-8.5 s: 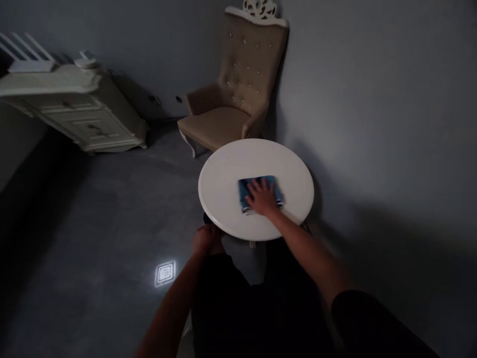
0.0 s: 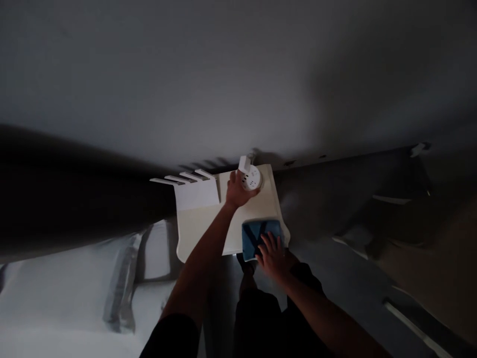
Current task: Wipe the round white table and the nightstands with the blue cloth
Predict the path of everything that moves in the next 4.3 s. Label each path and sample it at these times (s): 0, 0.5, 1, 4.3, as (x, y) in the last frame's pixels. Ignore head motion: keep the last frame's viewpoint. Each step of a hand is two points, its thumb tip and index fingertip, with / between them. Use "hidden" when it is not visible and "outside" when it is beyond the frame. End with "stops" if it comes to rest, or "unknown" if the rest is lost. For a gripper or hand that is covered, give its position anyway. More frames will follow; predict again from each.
blue houndstooth cloth: (262, 239) (261, 189) (272, 219) (248, 233)
round white power strip with adapter: (250, 178) (234, 184) (234, 184) (260, 185)
left hand: (258, 191)/(241, 169) (242, 199)/(225, 175) (244, 195)/(224, 172) (237, 204)/(226, 193)
right hand: (258, 257)/(256, 248) (257, 195)/(261, 180) (271, 223)/(276, 209) (234, 246)/(234, 231)

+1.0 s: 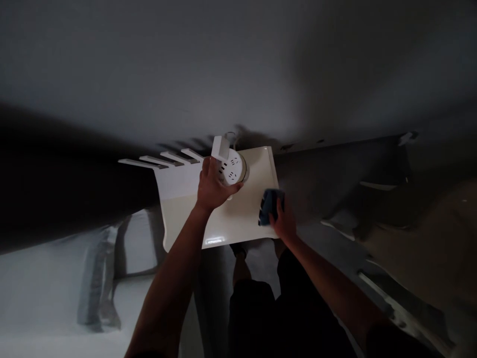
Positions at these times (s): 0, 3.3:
blue houndstooth cloth: (271, 207) (244, 222)
round white power strip with adapter: (231, 167) (259, 169)
left hand: (243, 181)/(218, 152) (234, 191)/(220, 178)
right hand: (270, 211)/(275, 196) (230, 236)/(229, 220)

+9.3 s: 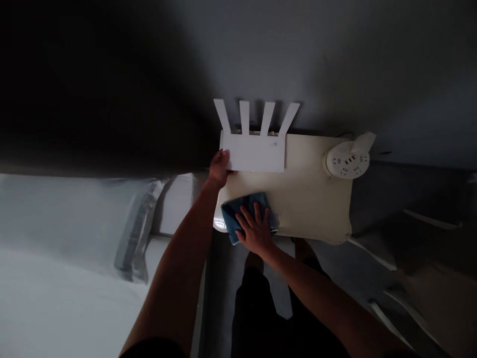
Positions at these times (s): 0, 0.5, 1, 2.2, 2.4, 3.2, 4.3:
blue houndstooth cloth: (248, 216) (307, 211) (221, 209) (314, 221) (332, 225) hidden outside
left hand: (228, 143)/(232, 151) (231, 151)/(226, 153) (191, 219)/(191, 215) unknown
right hand: (236, 234)/(231, 214) (291, 218)/(298, 202) (207, 226)/(204, 209) (300, 239)/(303, 218) (322, 241)/(327, 220) unknown

